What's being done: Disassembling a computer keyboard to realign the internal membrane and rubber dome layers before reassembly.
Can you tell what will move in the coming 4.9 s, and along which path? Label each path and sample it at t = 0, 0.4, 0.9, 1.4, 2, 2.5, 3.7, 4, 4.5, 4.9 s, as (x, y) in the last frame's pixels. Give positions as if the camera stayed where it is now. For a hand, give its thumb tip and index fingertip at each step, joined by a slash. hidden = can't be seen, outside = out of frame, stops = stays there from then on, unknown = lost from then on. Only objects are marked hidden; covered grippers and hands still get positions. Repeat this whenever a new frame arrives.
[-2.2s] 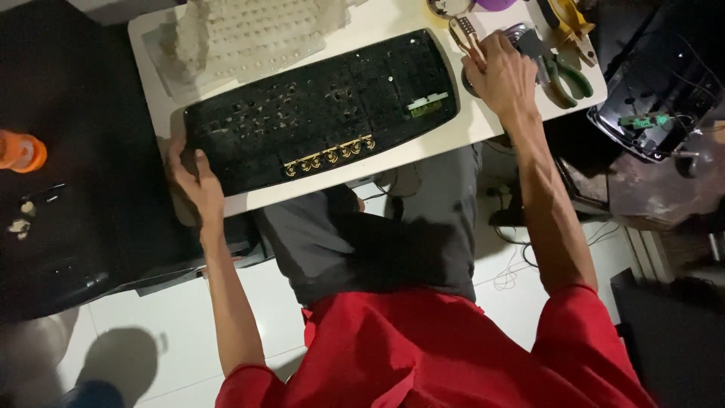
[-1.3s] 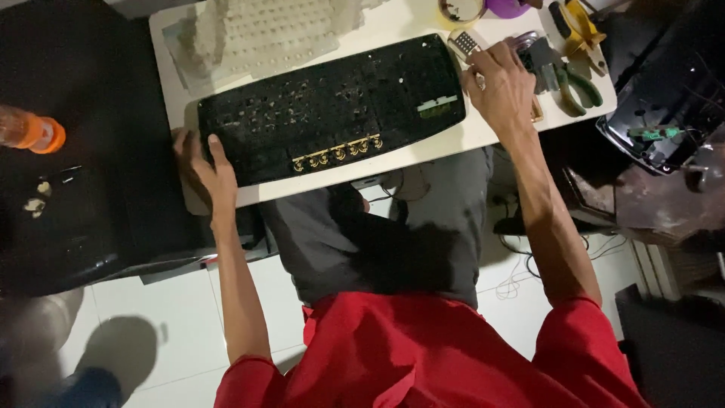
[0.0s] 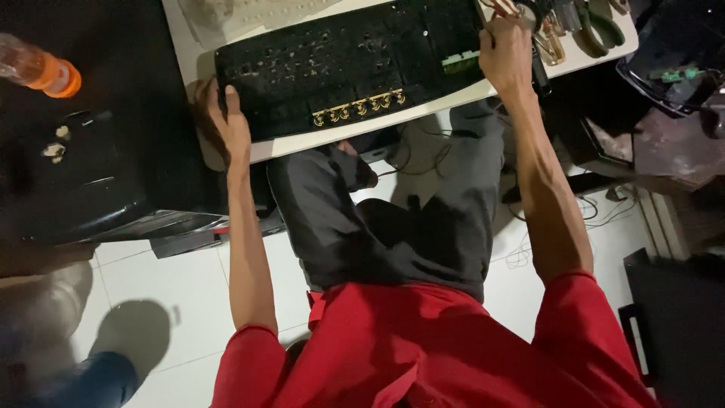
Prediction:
black keyboard top shell: (351, 66) (350, 69) (350, 70) (350, 79) (359, 84) (361, 88) stops
left hand: (230, 89)/(222, 75) (231, 84)/(223, 68) (225, 89)/(219, 75) (224, 83)/(216, 63) (244, 83)/(232, 58) (235, 82)/(231, 63) (238, 71)/(219, 58) (237, 86)/(231, 68) stops
right hand: (487, 34)/(485, 32) (486, 48)/(485, 42) (485, 53)/(484, 52) (484, 85)/(485, 80) (492, 100)/(493, 95) (488, 114)/(494, 100) (484, 128)/(482, 128) (494, 114)/(490, 105) (494, 113)/(489, 105) (492, 114)/(481, 104)

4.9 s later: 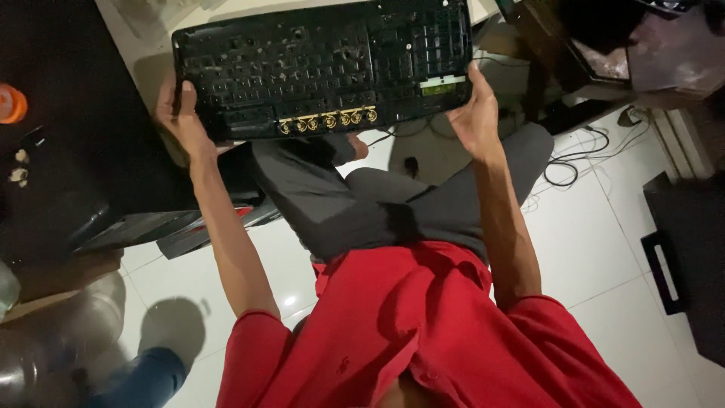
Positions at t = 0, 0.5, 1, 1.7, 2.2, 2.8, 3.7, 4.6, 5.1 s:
black keyboard top shell: (324, 69) (325, 72) (348, 85) (443, 82) (497, 111) (505, 143) (494, 137) (491, 143) (510, 137)
left hand: (191, 86)/(179, 66) (194, 87)/(176, 61) (215, 68)/(195, 47) (326, 41)/(327, 19) (385, 77)/(390, 57) (385, 95)/(402, 82) (396, 118)/(416, 79) (397, 90)/(405, 79) (394, 72)/(426, 71)
right hand: (473, 68)/(460, 58) (476, 79)/(473, 70) (488, 104)/(489, 92) (571, 138)/(551, 130) (623, 163)/(609, 139) (608, 180)/(606, 179) (585, 175)/(594, 153) (608, 167)/(589, 169) (628, 174)/(593, 181)

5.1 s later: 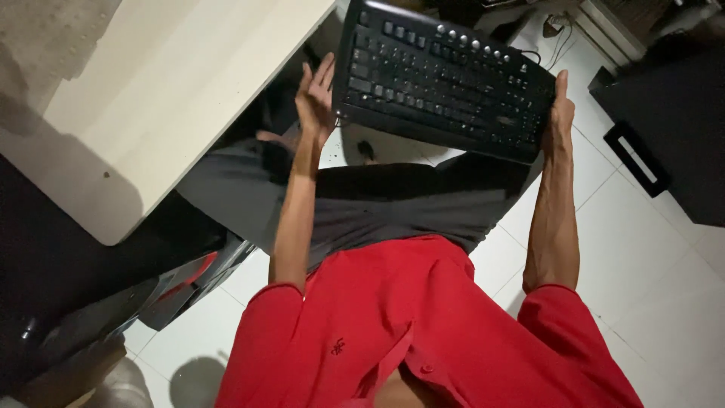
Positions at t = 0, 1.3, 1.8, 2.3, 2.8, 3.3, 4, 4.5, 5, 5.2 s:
black keyboard top shell: (444, 82) (445, 77) (453, 78) (460, 78) (451, 62) (421, 52) (394, 55) (383, 59) (406, 84) (417, 97)
left hand: (306, 67)/(337, 52) (304, 49)/(343, 55) (344, 48)/(351, 57) (329, 53)/(368, 36) (336, 76)/(311, 17) (292, 59)/(269, 6) (263, 64)/(255, 34) (266, 53)/(261, 31) (327, 88)/(319, 65) (385, 121)/(389, 80)
right hand: (564, 72)/(535, 91) (564, 58)/(551, 92) (578, 50)/(562, 81) (611, 60)/(584, 56) (592, 62)/(605, 22) (566, 61)/(581, 6) (543, 29)/outside (517, 48)/(519, 22) (546, 39)/(515, 21) (511, 58)/(488, 55)

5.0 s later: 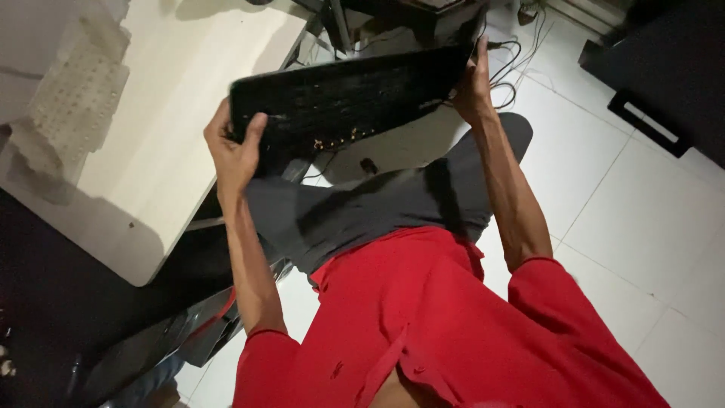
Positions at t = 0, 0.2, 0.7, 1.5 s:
black keyboard top shell: (351, 104) (363, 114) (369, 133) (365, 71)
left hand: (264, 117)/(255, 99) (309, 138)/(304, 101) (283, 156)/(327, 151) (273, 60)/(250, 30)
right hand: (483, 43)/(459, 32) (458, 66)/(443, 67) (435, 99)/(433, 107) (455, 62)/(459, 54)

